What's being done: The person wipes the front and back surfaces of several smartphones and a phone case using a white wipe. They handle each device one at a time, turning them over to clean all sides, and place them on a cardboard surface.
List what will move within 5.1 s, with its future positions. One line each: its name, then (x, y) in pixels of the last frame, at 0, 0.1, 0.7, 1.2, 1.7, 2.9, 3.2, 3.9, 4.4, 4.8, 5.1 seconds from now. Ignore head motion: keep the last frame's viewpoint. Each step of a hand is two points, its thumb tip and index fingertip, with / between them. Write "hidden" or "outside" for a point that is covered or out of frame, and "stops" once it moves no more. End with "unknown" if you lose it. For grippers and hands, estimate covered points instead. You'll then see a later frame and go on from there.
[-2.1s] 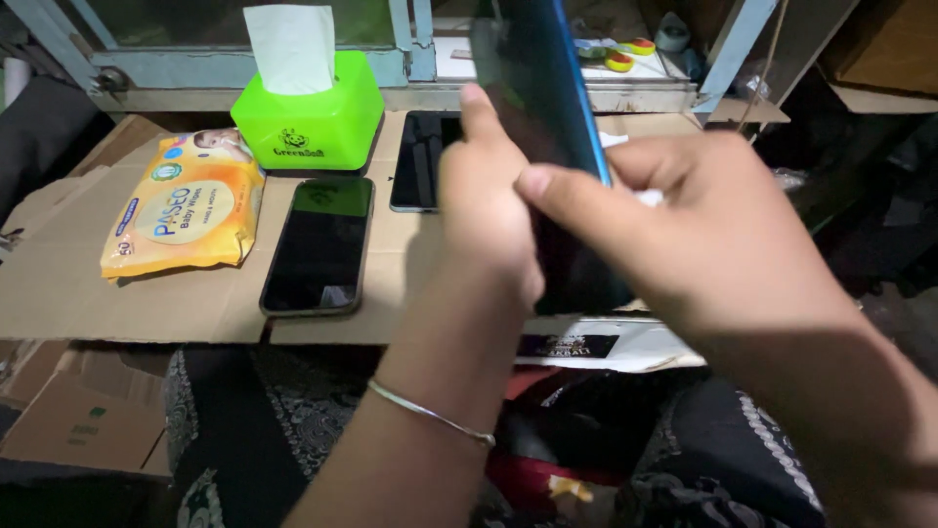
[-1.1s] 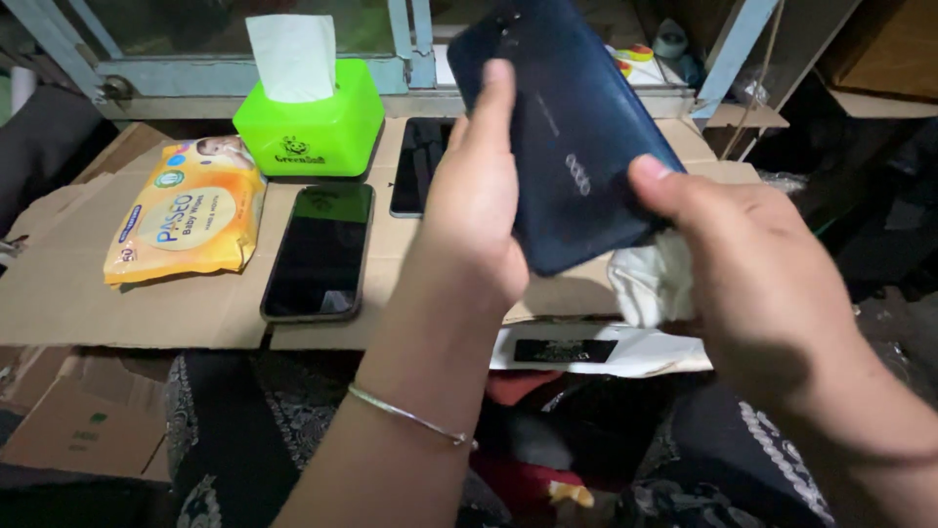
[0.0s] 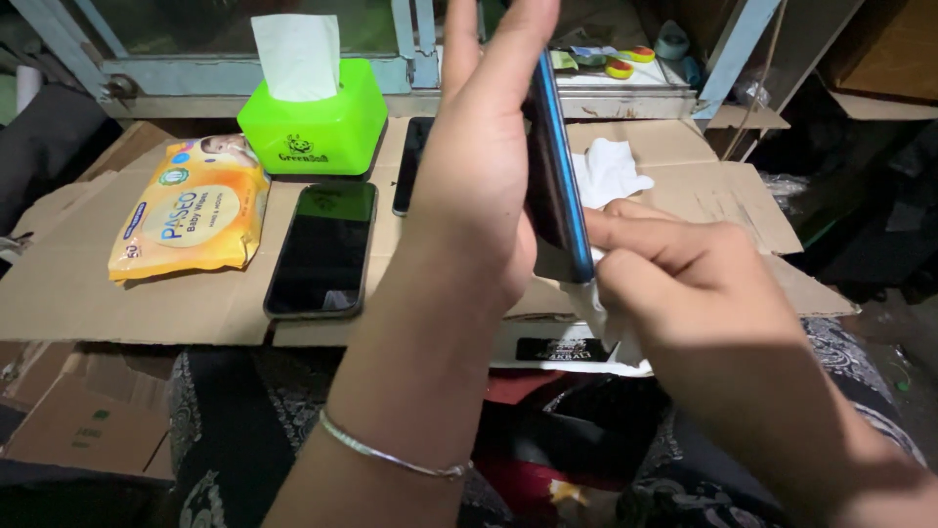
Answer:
dark blue Oppo smartphone: (557, 147) (560, 148) (494, 99) (533, 90) (568, 99) (491, 98) (514, 108) (498, 134) (473, 165) stops
white wet wipe: (601, 301) (607, 304) (555, 245) (542, 239) (538, 251) (496, 213) (519, 135) (473, 257) (491, 252) (508, 227) (538, 222)
left hand: outside (555, 7)/outside outside/(532, 33) (477, 79)/(566, 123) (471, 44)/(600, 83) (391, 9)/(545, 47) (428, 28)/(566, 42) (400, 77)/(523, 88) (391, 107)/(493, 124) (405, 120)/(510, 143) (402, 101)/(507, 120)
right hand: (614, 268)/(563, 237) (618, 272)/(562, 250) (539, 222)/(538, 211) (557, 250)/(578, 242) (528, 245)/(555, 247) (476, 422)/(544, 210) (452, 339)/(543, 106) (473, 404)/(506, 245) (469, 412)/(520, 244) (574, 297)/(550, 237) (565, 255)/(563, 216)

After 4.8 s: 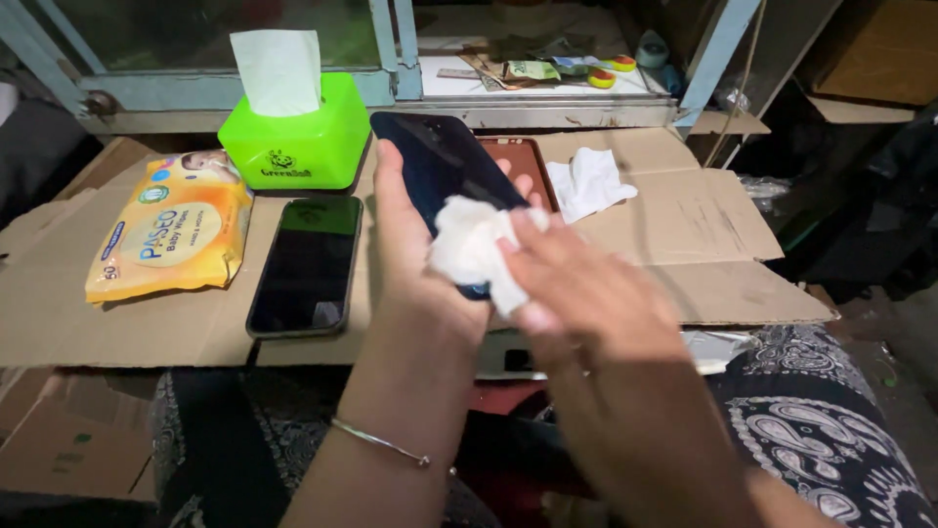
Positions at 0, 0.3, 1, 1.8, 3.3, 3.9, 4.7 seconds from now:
dark blue Oppo smartphone: (451, 188) (451, 183) (445, 202) (442, 218) (509, 235) (513, 202) (506, 235)
white wet wipe: (478, 249) (506, 244) (493, 267) (481, 258) (583, 174) (613, 149) (534, 179)
left hand: (377, 144)/(482, 163) (372, 127)/(477, 142) (373, 154)/(466, 166) (383, 189)/(468, 187) (442, 211)/(501, 167) (436, 284)/(494, 254) (436, 306)/(492, 280)
right hand: (543, 317)/(521, 257) (533, 275)/(530, 237) (508, 287)/(509, 269) (500, 278)/(501, 263) (601, 194)/(598, 209) (638, 154)/(596, 146) (572, 207)/(578, 192)

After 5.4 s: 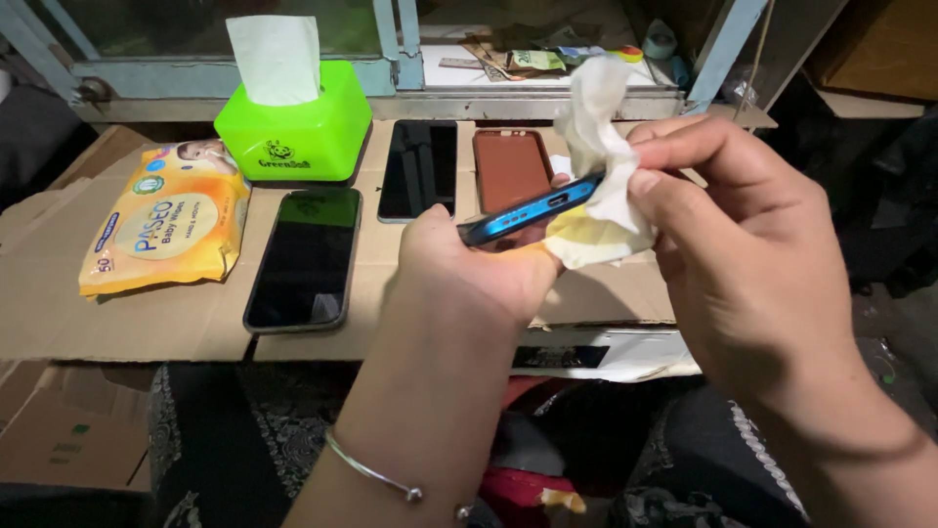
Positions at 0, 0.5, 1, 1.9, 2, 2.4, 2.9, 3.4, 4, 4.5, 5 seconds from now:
dark blue Oppo smartphone: (528, 213) (538, 201) (548, 211) (498, 176) (540, 205) (538, 203) (554, 207) (591, 180) (596, 157) (586, 174) (558, 58)
white wet wipe: (601, 164) (593, 138) (578, 107) (535, 71) (576, 21) (596, 75) (577, 60) (605, 21) (565, 52) (542, 46) (520, 112)
left hand: (444, 215)/(506, 199) (456, 157)/(511, 145) (474, 153)/(513, 169) (444, 122)/(467, 166) (489, 149)/(501, 181) (484, 154)/(492, 188) (545, 154)/(532, 169) (557, 123)/(624, 184) (573, 144)/(602, 183) (542, 118)/(545, 132) (527, 99)/(555, 163)
right hand: (651, 190)/(646, 175) (648, 151)/(618, 161) (604, 155)/(589, 158) (552, 112)/(538, 111) (570, 64)/(560, 60) (601, 130)/(593, 127) (617, 83)/(612, 99) (659, 43)/(652, 62) (620, 57)/(610, 36) (562, 88)/(567, 61) (556, 151)/(564, 154)

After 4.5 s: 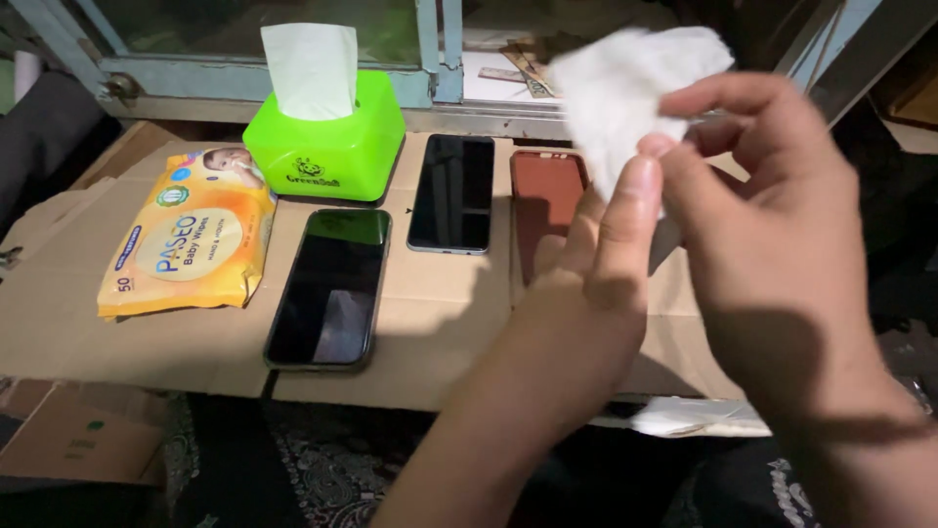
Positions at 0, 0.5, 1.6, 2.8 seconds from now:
dark blue Oppo smartphone: (660, 242) (640, 108) (648, 251) (656, 205)
white wet wipe: (630, 100) (591, 167) (703, 153) (502, 286)
left hand: (622, 183)/(608, 181) (607, 162)/(617, 216) (726, 279)/(621, 211) (752, 242)/(551, 134)
right hand: (652, 152)/(658, 119) (630, 217)/(637, 219) (674, 148)/(644, 154) (744, 160)/(624, 153)

